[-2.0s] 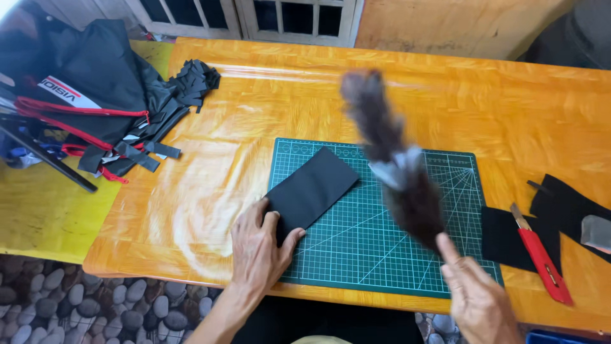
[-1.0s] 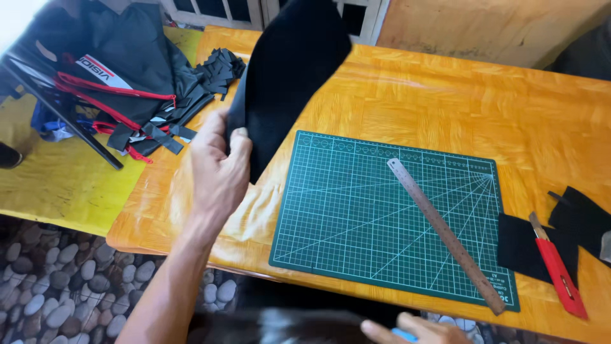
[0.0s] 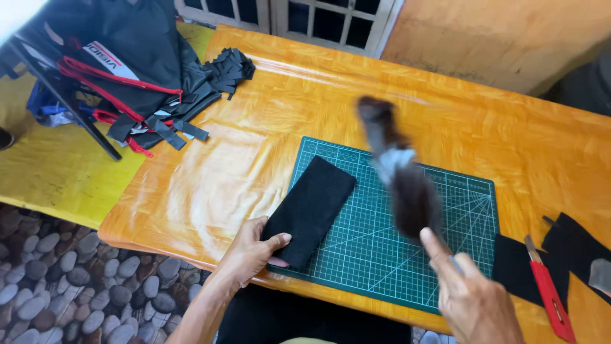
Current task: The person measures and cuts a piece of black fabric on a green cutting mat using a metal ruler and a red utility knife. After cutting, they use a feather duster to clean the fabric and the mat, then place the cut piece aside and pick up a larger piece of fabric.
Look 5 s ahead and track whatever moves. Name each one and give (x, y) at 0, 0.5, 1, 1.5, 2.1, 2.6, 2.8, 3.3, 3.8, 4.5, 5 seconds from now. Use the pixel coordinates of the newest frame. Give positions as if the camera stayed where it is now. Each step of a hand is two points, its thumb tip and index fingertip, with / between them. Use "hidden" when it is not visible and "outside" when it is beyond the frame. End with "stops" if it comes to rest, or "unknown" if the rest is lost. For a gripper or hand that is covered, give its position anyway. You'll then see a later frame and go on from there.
long rectangular black fabric piece: (308, 210) (307, 219) (312, 206) (311, 205) (213, 169) (211, 162) (214, 161) (205, 201) (160, 154) (193, 153) (187, 150)
feather duster with blue handle: (399, 172) (364, 197) (341, 203) (345, 211) (428, 119) (390, 105) (390, 105) (411, 113) (206, 248) (283, 112) (239, 100)
left hand: (289, 235)/(290, 221) (292, 233)/(293, 224) (294, 213)/(297, 208) (289, 219)/(290, 214) (189, 185)/(177, 169) (200, 180)/(202, 169) (196, 185)/(201, 177) (180, 144)/(169, 151) (165, 97)/(181, 94) (189, 114)/(183, 95) (185, 104)/(186, 93)
right hand: (433, 269)/(419, 232) (436, 269)/(419, 234) (435, 283)/(418, 251) (424, 265)/(403, 232) (474, 170)/(476, 150) (236, 130)/(245, 89) (258, 135)/(255, 110) (466, 163)/(459, 141) (322, 215)/(284, 208) (363, 156)/(343, 139) (323, 130)/(305, 126)

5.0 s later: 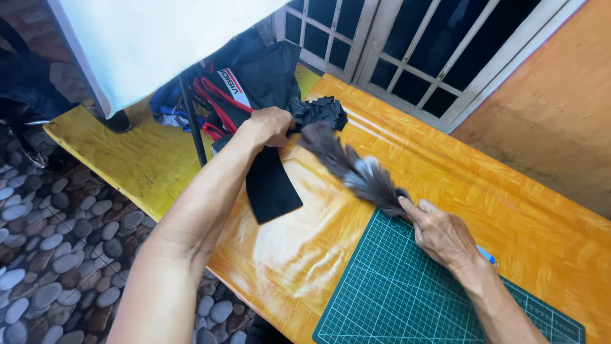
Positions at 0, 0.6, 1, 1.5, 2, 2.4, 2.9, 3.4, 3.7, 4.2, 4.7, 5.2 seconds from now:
long rectangular black fabric piece: (270, 182) (245, 196) (249, 268) (188, 311) (199, 249) (261, 198) (128, 265) (266, 243) (280, 238) (269, 238) (288, 230) (318, 184)
feather duster with blue handle: (363, 175) (368, 149) (354, 170) (264, 319) outside (401, 169) (268, 256) (381, 134) (314, 162) (320, 207) (488, 169) (528, 222)
bundle of black fabric scraps: (323, 113) (342, 88) (357, 89) hidden hidden hidden hidden hidden hidden hidden hidden hidden
left hand: (286, 141)/(289, 131) (253, 145)/(263, 137) (242, 213)/(239, 204) (206, 251)/(219, 240) (176, 209)/(174, 192) (223, 191)/(214, 179) (90, 237)/(63, 218) (247, 234)/(247, 214) (262, 230)/(263, 212) (244, 234)/(243, 216) (278, 214)/(277, 194) (298, 186)/(294, 170)
right hand: (415, 215)/(396, 203) (403, 194)/(394, 182) (402, 206)/(393, 190) (352, 327)/(322, 301) outside/(339, 339) (433, 234)/(429, 209) (362, 279)/(330, 256) (405, 189)/(401, 173) (359, 197)/(349, 181) (393, 225)/(370, 204) (499, 227)/(491, 201) (568, 285)/(563, 261)

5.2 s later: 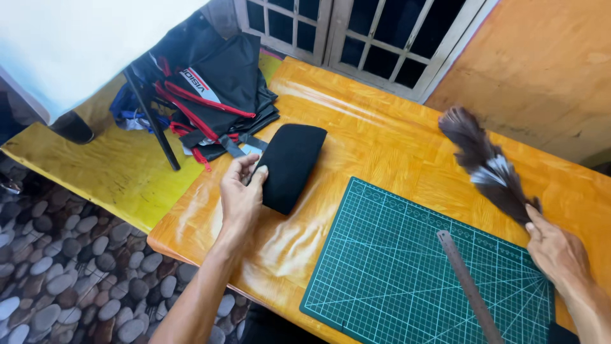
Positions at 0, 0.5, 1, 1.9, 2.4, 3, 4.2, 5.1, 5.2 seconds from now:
feather duster with blue handle: (494, 174) (510, 187) stops
left hand: (263, 170)/(257, 156) (301, 193)/(296, 172) (296, 189)/(287, 161) (305, 195)/(294, 166) (305, 199)/(293, 171) (298, 195)/(290, 168) outside (525, 315)/(517, 297) (548, 323)/(530, 298)
right hand: (533, 225)/(528, 205) (340, 189)/(331, 167) (289, 167)/(287, 146) (341, 253)/(343, 210) outside/(517, 331) outside outside outside outside

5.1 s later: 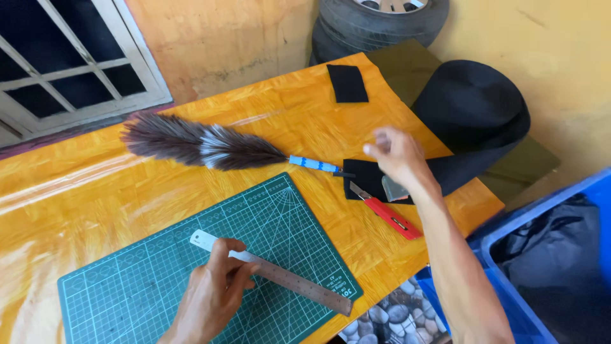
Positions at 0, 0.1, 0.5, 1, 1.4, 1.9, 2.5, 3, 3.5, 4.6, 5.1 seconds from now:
red utility knife: (388, 213) (388, 213) (378, 212) (399, 172) (407, 174) (422, 200) (485, 182) (436, 197) (381, 240) stops
small gray block: (393, 188) (393, 188) (393, 188) (393, 188) (395, 185) (414, 201) (475, 186) (426, 203) (432, 210) stops
roll of wide black fabric: (473, 107) (473, 107) (473, 107) (473, 107) (472, 102) (470, 103) (468, 102) (469, 100) (468, 105) (462, 108) (458, 116)
left hand: (255, 265)/(245, 254) (274, 252)/(257, 241) (279, 173)/(276, 150) (278, 165)/(268, 137) (360, 181)/(351, 159) (358, 185)/(347, 170) (350, 221)/(344, 211) (328, 188)/(321, 179) (325, 187)/(318, 180) (300, 198)/(295, 191) (446, 87)/(425, 108)
right hand: (366, 148)/(374, 135) (376, 190)/(384, 180) (376, 226)/(378, 204) (393, 186)/(401, 171) (391, 187)/(408, 177) (408, 206)/(427, 195) (464, 187)/(485, 187) (419, 207)/(443, 199) (417, 166)/(423, 149) (450, 121)/(468, 104) (494, 96)/(507, 103)

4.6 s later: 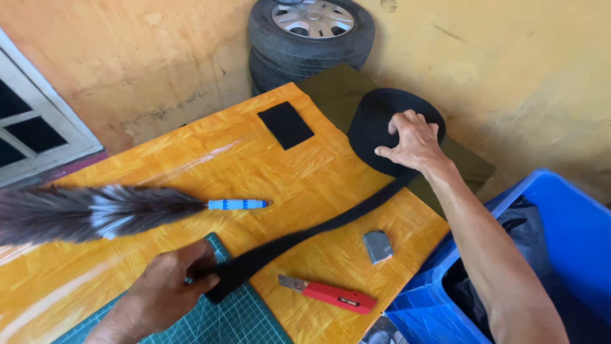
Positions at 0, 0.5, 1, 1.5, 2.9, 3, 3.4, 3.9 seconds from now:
feather duster with blue handle: (111, 211) (111, 211) (111, 211) (111, 211) (128, 214) (118, 220) (108, 226) (108, 226)
small black fabric square: (285, 125) (285, 125) (285, 125) (285, 125) (285, 125) (285, 125) (278, 123) (247, 105)
roll of wide black fabric: (394, 129) (397, 131) (374, 133) (372, 131) (333, 157) (330, 159) (296, 176) (269, 171)
left hand: (216, 275)/(207, 269) (363, 121)/(352, 139) (376, 150)/(353, 151) (301, 231)/(303, 231) (196, 320)/(192, 300) (196, 324)/(193, 299) (181, 334)/(169, 304) (159, 342)/(154, 313)
right hand: (379, 150)/(393, 130) (418, 118)/(433, 120) (405, 123)/(415, 124) (363, 159)/(360, 125) (227, 222)/(220, 220) (219, 220)/(216, 219) (269, 149)/(280, 138) (256, 126)/(253, 119)

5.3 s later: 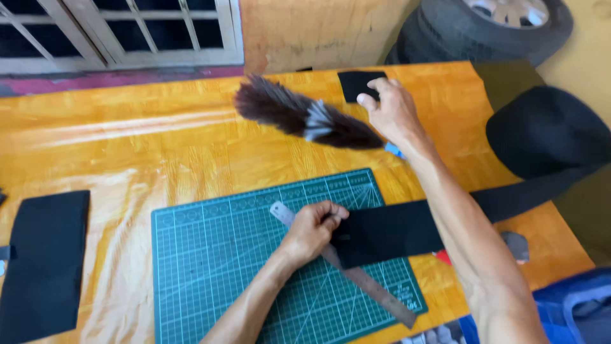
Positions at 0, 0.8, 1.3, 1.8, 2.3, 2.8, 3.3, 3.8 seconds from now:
red utility knife: (444, 257) (444, 257) (444, 257) (444, 257) (444, 257) (444, 257) (444, 257) (475, 272)
roll of wide black fabric: (547, 134) (570, 139) (562, 140) (562, 125) (535, 115) (541, 133) (591, 146) (607, 153)
tiny black fabric strip: (343, 237) (368, 230) (384, 225) (374, 58) (353, 77) stops
left hand: (338, 218)/(347, 216) (340, 224)/(345, 209) (339, 226)/(348, 212) (333, 225)/(347, 214) (333, 223)/(347, 212) (337, 229)/(349, 221) (357, 231)/(352, 222) (358, 232)/(355, 223)
right hand: (362, 101)/(367, 90) (341, 239)/(343, 235) (392, 214)/(387, 218) (382, 59)/(378, 61) (349, 90)/(357, 92) (361, 204)/(360, 194) (389, 306)/(386, 294) (482, 294)/(485, 270)

